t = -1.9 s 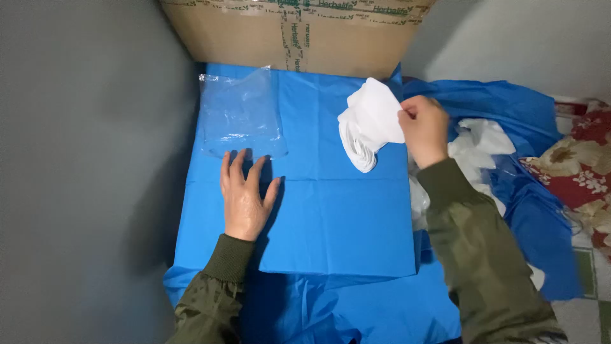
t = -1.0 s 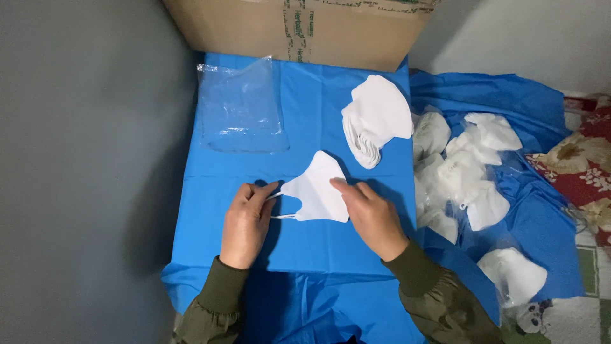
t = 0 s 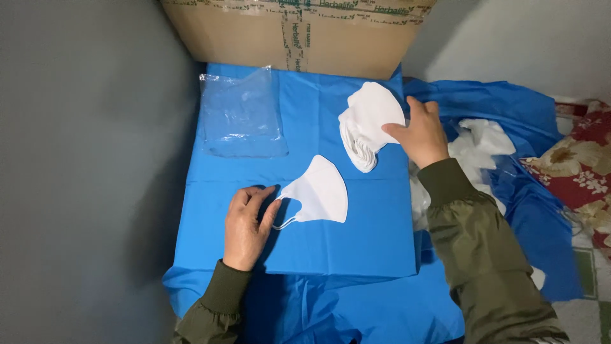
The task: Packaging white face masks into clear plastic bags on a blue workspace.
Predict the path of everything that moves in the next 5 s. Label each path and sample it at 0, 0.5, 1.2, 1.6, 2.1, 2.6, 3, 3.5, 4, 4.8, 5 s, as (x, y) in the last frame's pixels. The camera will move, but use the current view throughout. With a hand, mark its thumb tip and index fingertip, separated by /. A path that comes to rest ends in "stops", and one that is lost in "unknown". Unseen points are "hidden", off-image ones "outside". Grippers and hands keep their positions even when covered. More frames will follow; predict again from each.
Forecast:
white face mask: (376, 115) (375, 115) (324, 187) (318, 190) (318, 190) (318, 190) (318, 190) (318, 190) hidden hidden hidden
white face mask: hidden hidden (376, 114) (376, 114) (376, 114) (374, 111) (372, 110) (362, 123) (321, 182) (317, 190) (319, 192)
left hand: (279, 200)/(273, 190) (278, 198)/(272, 188) (274, 206)/(274, 183) (269, 208)/(273, 191) (274, 202)/(270, 187) (275, 201)/(270, 189) (274, 200)/(270, 188) (272, 200)/(269, 188) (279, 200)/(275, 174) (281, 206)/(281, 187) (281, 202)/(279, 184)
right hand: (386, 127)/(411, 99) (398, 118)/(402, 115) (354, 201)/(354, 171) (342, 198)/(333, 181) (378, 160)/(376, 148) (379, 124)/(400, 98) (381, 127)/(398, 97) (389, 132)/(386, 132) (350, 196)/(352, 166) (340, 201)/(335, 185) (374, 162)/(375, 143)

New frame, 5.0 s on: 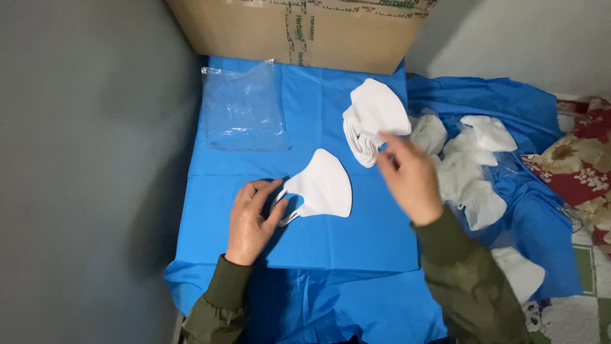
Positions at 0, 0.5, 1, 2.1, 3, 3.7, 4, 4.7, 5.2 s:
white face mask: (380, 111) (379, 107) (375, 107) (365, 143) (319, 186) stops
left hand: (285, 198)/(282, 180) (285, 198)/(283, 183) (285, 198)/(283, 183) (279, 196)/(271, 171) (275, 203)/(281, 184) (284, 197)/(276, 181) stops
right hand: (377, 158)/(379, 139) (384, 123)/(405, 96) (386, 127)/(402, 94) (400, 151)/(397, 145) (349, 195)/(339, 181) (393, 126)/(406, 104) (380, 124)/(403, 93) (382, 126)/(408, 88) (396, 111)/(398, 102)

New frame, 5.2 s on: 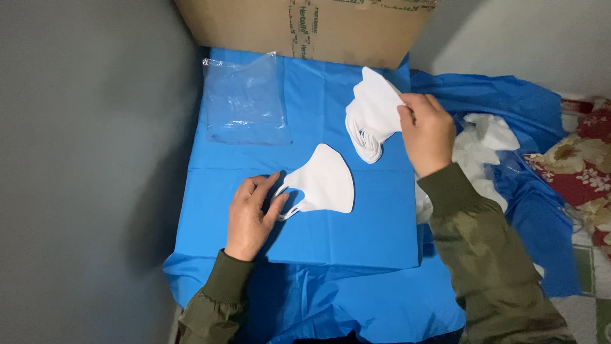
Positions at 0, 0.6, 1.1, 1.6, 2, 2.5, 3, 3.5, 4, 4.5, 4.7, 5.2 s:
white face mask: (378, 103) (329, 177) (325, 182) (325, 181) (326, 182) (326, 182) (326, 182) (326, 182) hidden hidden hidden hidden
white face mask: hidden (384, 107) (384, 107) (384, 107) (384, 107) (384, 107) (378, 107) (364, 138) (327, 180) stops
left hand: (286, 192)/(279, 174) (287, 189)/(286, 167) (278, 195)/(282, 178) (288, 195)/(283, 178) (285, 194)/(283, 177) (287, 194)/(282, 178) (285, 193)/(280, 176) (295, 198)/(267, 152) (281, 192)/(283, 176) (277, 199)/(281, 182) (277, 194)/(281, 182) (284, 191)/(274, 174)
right hand: (401, 107)/(402, 98) (362, 186)/(362, 160) (354, 190)/(343, 179) (351, 189)/(342, 179) (361, 178)/(356, 165) (389, 118)/(411, 85) (394, 114)/(404, 97) (391, 139)/(389, 135) (353, 184)/(349, 162) (351, 185)/(340, 175) (349, 186)/(339, 178) (402, 120)/(416, 97)

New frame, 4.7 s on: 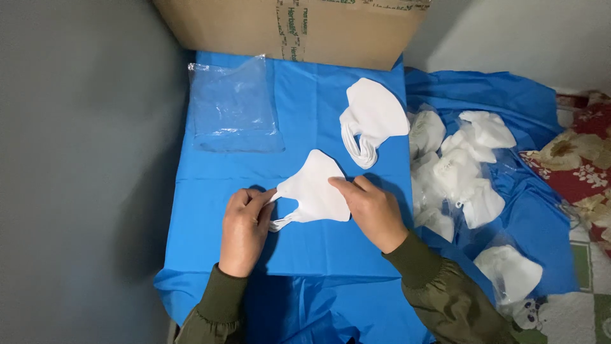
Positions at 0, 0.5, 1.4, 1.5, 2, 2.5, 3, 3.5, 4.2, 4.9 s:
white face mask: (377, 111) (377, 111) (371, 109) (370, 108) (371, 111) (373, 111) (371, 112) (370, 112) (378, 117) (319, 192)
left hand: (269, 202)/(273, 190) (277, 200)/(265, 182) (277, 199)/(267, 183) (276, 198)/(266, 182) (277, 199)/(266, 183) (277, 199)/(266, 183) (278, 199)/(267, 184) (278, 198)/(267, 183) (278, 201)/(267, 184) (305, 212)/(295, 187)
right hand: (343, 192)/(333, 183) (396, 121)/(410, 98) (385, 117)/(399, 90) (384, 118)/(398, 90) (392, 113)/(398, 99) (401, 110)/(401, 97) (380, 118)/(398, 100) (379, 121)/(396, 103) (392, 134)/(401, 87) (341, 198)/(335, 181)

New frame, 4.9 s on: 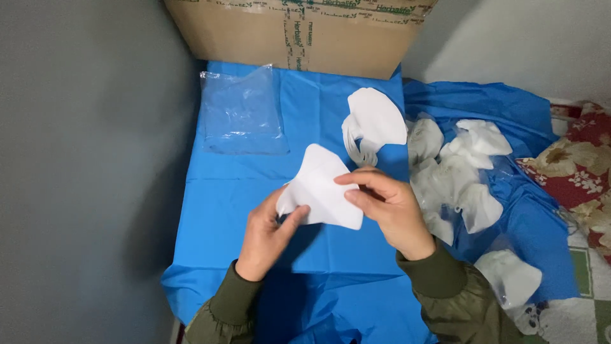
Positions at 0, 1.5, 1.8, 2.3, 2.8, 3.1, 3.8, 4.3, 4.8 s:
white face mask: (377, 118) (377, 118) (374, 116) (373, 120) (332, 185) (323, 186) stops
left hand: (309, 210)/(299, 186) (283, 200)/(273, 185) (282, 200)/(274, 186) (282, 199)/(274, 186) (299, 215)/(277, 172) (276, 199)/(276, 183) (277, 202)/(279, 185) (287, 198)/(279, 183) (286, 197)/(278, 183)
right hand: (343, 195)/(337, 179) (381, 142)/(387, 122) (379, 130)/(405, 104) (393, 124)/(394, 117) (366, 192)/(363, 166) (351, 195)/(349, 168) (345, 195)/(336, 180) (386, 124)/(399, 96) (379, 123)/(395, 100)

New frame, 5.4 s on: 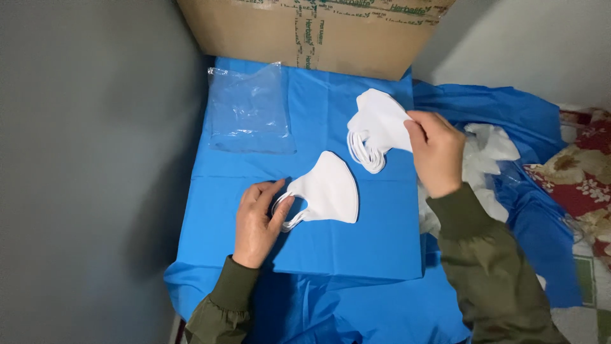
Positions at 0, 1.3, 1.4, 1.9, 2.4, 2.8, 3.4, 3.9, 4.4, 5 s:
white face mask: (384, 122) (325, 189) (326, 188) (328, 189) (328, 189) (328, 189) hidden hidden hidden hidden
white face mask: hidden (384, 119) (384, 119) (384, 119) (381, 116) (380, 119) (335, 187) (327, 188) stops
left hand: (292, 199)/(284, 181) (280, 201)/(286, 185) (284, 202)/(285, 185) (290, 199)/(283, 181) (288, 197)/(283, 181) (289, 200)/(282, 181) (299, 199)/(291, 170) (284, 200)/(283, 182) (289, 204)/(278, 178) (288, 198)/(278, 178)
right hand: (408, 119)/(407, 115) (352, 193)/(348, 184) (353, 195)/(343, 182) (395, 133)/(412, 105) (389, 132)/(409, 102) (405, 120)/(405, 116) (364, 201)/(364, 172) (355, 197)/(348, 174) (358, 188)/(351, 176) (391, 129)/(410, 104)

